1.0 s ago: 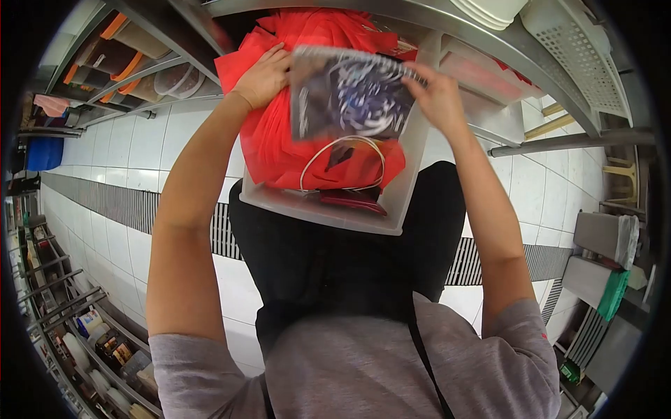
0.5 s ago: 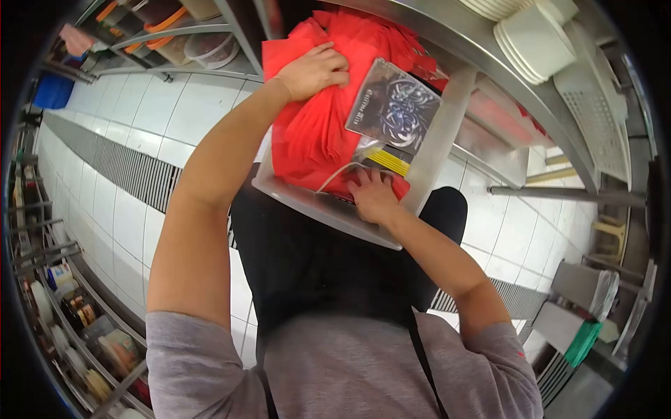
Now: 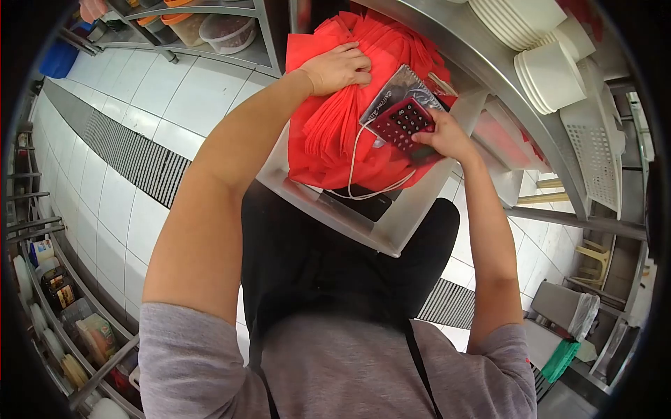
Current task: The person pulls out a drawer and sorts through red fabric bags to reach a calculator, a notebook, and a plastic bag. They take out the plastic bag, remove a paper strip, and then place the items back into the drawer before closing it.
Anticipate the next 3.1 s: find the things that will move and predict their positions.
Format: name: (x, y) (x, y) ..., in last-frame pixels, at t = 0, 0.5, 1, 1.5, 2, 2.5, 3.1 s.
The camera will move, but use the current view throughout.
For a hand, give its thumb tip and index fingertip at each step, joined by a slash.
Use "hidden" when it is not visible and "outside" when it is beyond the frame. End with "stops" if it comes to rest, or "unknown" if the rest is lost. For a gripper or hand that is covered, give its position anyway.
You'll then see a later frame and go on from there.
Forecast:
red fabric bags: (346, 105) (349, 102) (353, 99) (350, 96) (354, 103) (370, 125) (379, 113)
spiral notebook with dark patterned cover: (404, 96) (404, 96) (404, 96) (404, 96) (404, 96) (404, 96) (463, 156)
red calculator: (405, 128) (348, 209) (354, 212) (361, 216) stops
flat black pouch: (364, 203) hidden hidden hidden (493, 147) (460, 115) (430, 98)
right hand: (413, 140)/(410, 123) (354, 206)/(350, 189) (326, 168)/(328, 149) (344, 183)/(338, 176) (498, 178)/(507, 164) (483, 152)/(487, 141) (469, 154)/(481, 144)

